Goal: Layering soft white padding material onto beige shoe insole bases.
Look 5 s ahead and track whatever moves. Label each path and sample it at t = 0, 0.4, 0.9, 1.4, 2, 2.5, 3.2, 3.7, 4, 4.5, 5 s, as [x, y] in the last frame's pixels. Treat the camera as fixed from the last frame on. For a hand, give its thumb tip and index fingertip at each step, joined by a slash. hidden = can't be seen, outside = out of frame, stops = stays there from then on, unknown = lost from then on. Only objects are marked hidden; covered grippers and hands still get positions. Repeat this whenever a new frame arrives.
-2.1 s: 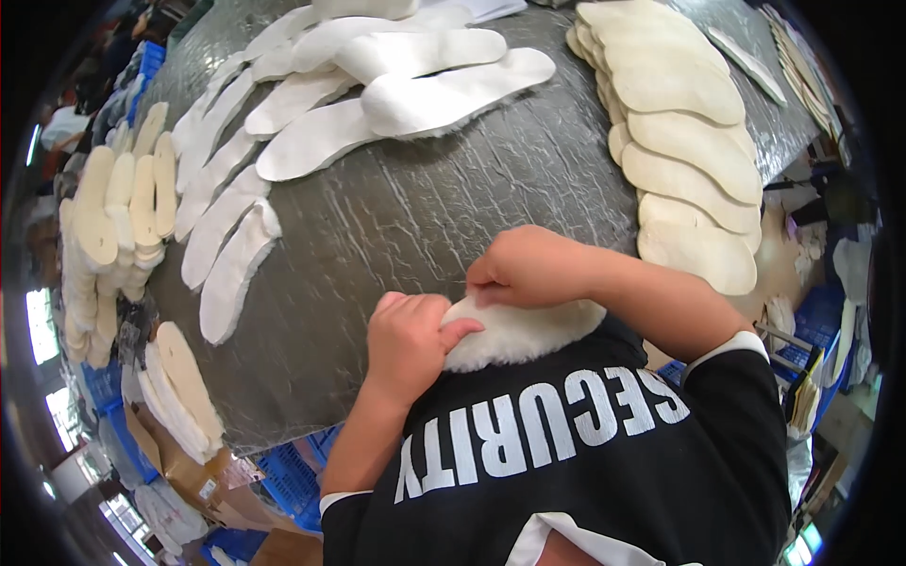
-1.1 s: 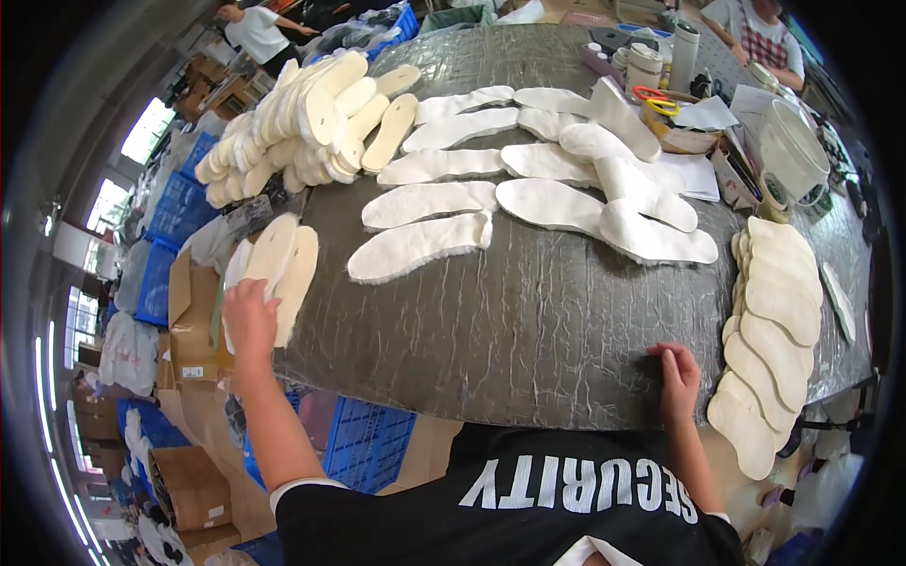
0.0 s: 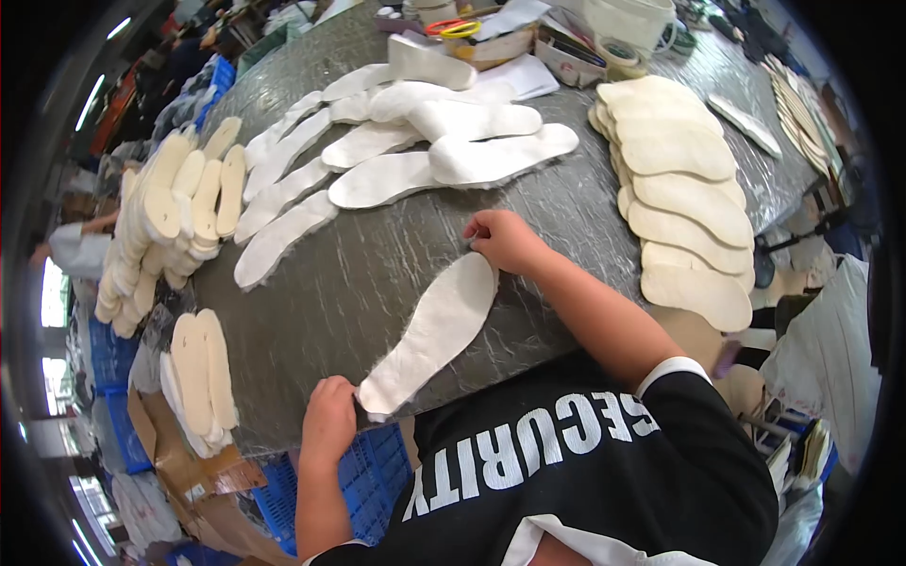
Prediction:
white fleece padding piece: [432, 333] [479, 317] [479, 317] [479, 317] [479, 317] [512, 285] [507, 277] [507, 278] [507, 283] [511, 282] [527, 287]
beige insole base: [697, 297] [699, 293] [696, 272] [736, 319] [457, 222] [444, 333] [458, 333] [461, 331] [462, 332] [466, 326] [477, 316]
left hand: [349, 403]/[354, 396] [393, 335]/[393, 324] [625, 262]/[635, 248] [648, 229]/[640, 230] [322, 303]/[391, 238] [431, 400]/[422, 330] [439, 394]/[436, 329] [440, 392]/[438, 327] [443, 390]/[439, 327] [447, 386]/[445, 319] [462, 376]/[452, 313]
right hand: [473, 248]/[468, 237] [626, 288]/[633, 271] [708, 276]/[708, 274] [787, 287]/[799, 275] [572, 301]/[580, 257] [525, 310]/[504, 302] [520, 313]/[501, 306] [520, 312]/[501, 309] [522, 318]/[499, 306] [528, 312]/[505, 301] [529, 302]/[509, 285]

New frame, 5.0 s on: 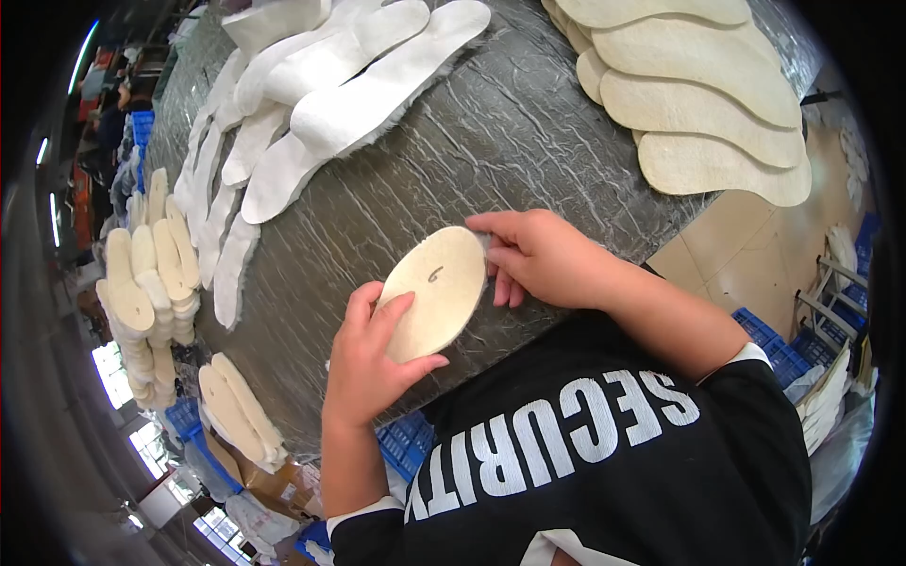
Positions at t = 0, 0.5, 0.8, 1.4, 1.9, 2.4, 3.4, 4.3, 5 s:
white fleece padding piece: [478, 248] [507, 211] [507, 211] [405, 291] [425, 270] [359, 280] [375, 277] [375, 273] [389, 299]
beige insole base: [429, 300] [447, 267] [448, 265] [448, 316] [452, 323] [420, 281] [423, 280] [418, 275] [430, 291]
left hand: [440, 365]/[404, 299] [457, 342]/[426, 267] [459, 340]/[427, 261] [414, 335]/[410, 320] [427, 301]/[421, 294] [364, 318]/[364, 295] [370, 302]/[381, 302] [361, 304]/[377, 301] [403, 349]/[381, 347]
right hand: [496, 257]/[468, 235] [520, 238]/[498, 191] [511, 262]/[490, 177] [526, 334]/[436, 252] [517, 335]/[429, 271] [402, 317]/[360, 268] [389, 276]/[396, 268] [390, 271]/[394, 262] [414, 323]/[401, 300]

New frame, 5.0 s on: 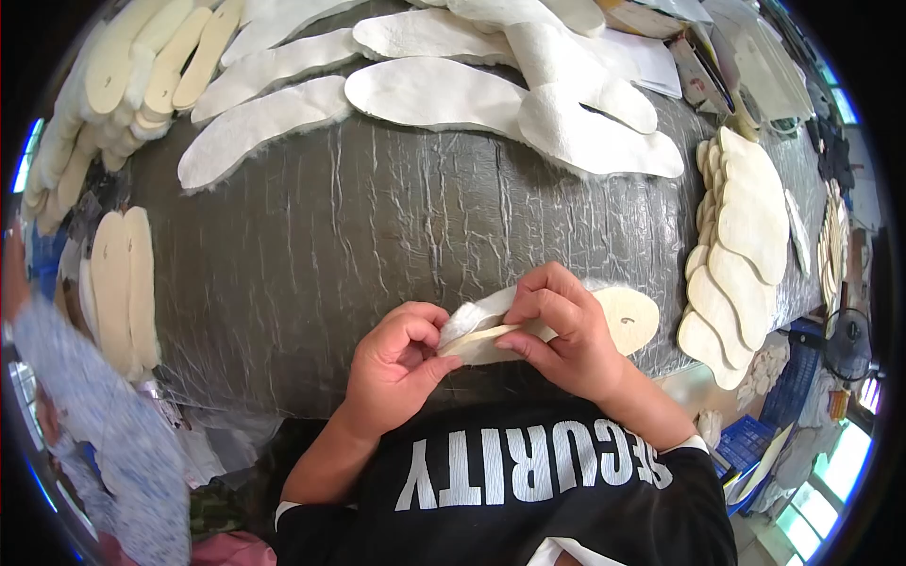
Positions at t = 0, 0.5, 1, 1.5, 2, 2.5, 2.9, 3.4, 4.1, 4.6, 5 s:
white fleece padding piece: [488, 307] [484, 327] [487, 324] [471, 352] [470, 358] [503, 364] [515, 359] [508, 378] [545, 367] [552, 375] [539, 369]
beige insole base: [545, 328] [539, 334] [547, 335] [519, 359] [515, 362] [517, 375] [532, 380] [521, 343] [546, 345] [551, 342] [537, 342]
left hand: [460, 360]/[441, 346] [459, 328]/[458, 338] [466, 342]/[454, 342] [464, 392]/[431, 372] [484, 401]/[478, 326] [485, 400]/[481, 377] [495, 389]/[478, 373] [485, 317]/[488, 333] [486, 383]/[485, 350] [494, 359]/[495, 355] [499, 359]/[498, 357]
right hand: [498, 344]/[513, 319] [488, 363]/[499, 341] [489, 360]/[503, 339] [506, 377]/[506, 325] [499, 388]/[502, 350] [525, 393]/[526, 346] [545, 387]/[555, 349] [571, 388]/[549, 310] [612, 370]/[563, 344] [611, 366]/[565, 342] [551, 387]/[550, 337]

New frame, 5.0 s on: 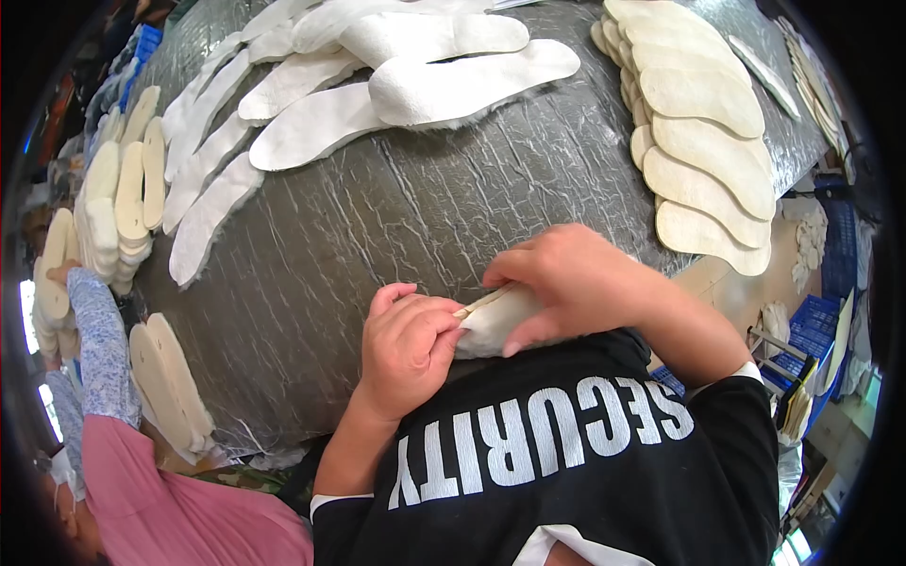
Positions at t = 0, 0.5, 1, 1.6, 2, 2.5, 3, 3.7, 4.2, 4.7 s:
white fleece padding piece: [498, 325] [495, 335] [484, 341] [497, 362] [503, 364] [525, 335] [513, 300] [495, 287] [480, 324] [474, 323]
beige insole base: [486, 300] [471, 315] [470, 329] [487, 344] [495, 350] [502, 318] hidden hidden [470, 313] [480, 323]
left hand: [457, 328]/[449, 327] [444, 346]/[426, 319] [453, 355]/[442, 324] [461, 367]/[450, 352] [484, 370]/[468, 356] [482, 365]/[462, 352] [492, 378]/[493, 332] [484, 316]/[457, 251] [461, 335]/[447, 324] [429, 365]/[409, 345]
right hand: [515, 340]/[498, 290] [507, 325]/[508, 305] [498, 347]/[495, 323] [514, 359]/[504, 340] [512, 358]/[506, 344] [544, 272]/[551, 279] [681, 271]/[669, 254] [506, 284]/[493, 243] [487, 329]/[489, 309] [535, 327]/[541, 289]

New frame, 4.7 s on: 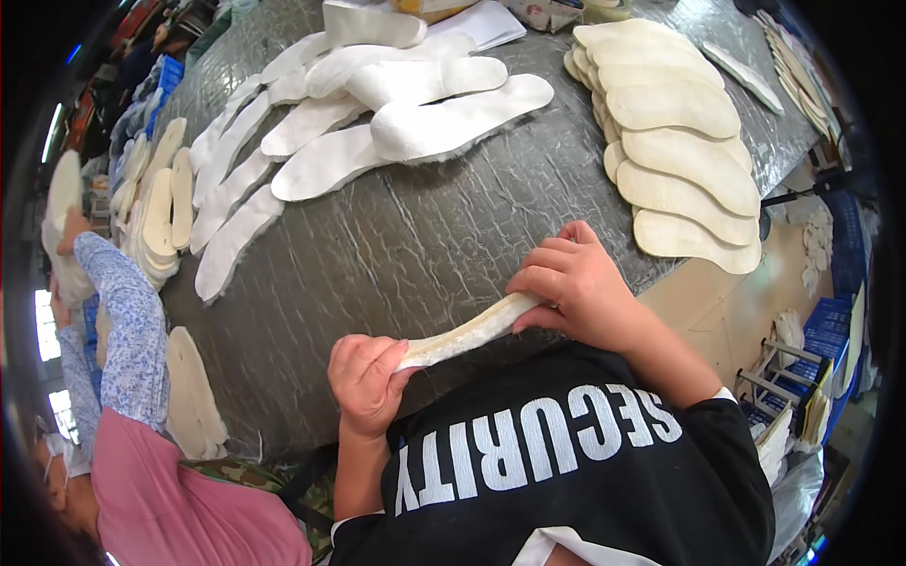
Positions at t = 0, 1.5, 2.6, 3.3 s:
white fleece padding piece: [470, 337] [463, 303] [201, 382] [201, 382]
left hand: [423, 368]/[405, 347] [450, 344]/[421, 280] [388, 309]/[360, 285] [416, 312]/[393, 293]
right hand: [517, 327]/[520, 292] [488, 356]/[451, 274] [568, 260]/[561, 245] [588, 253]/[575, 242]

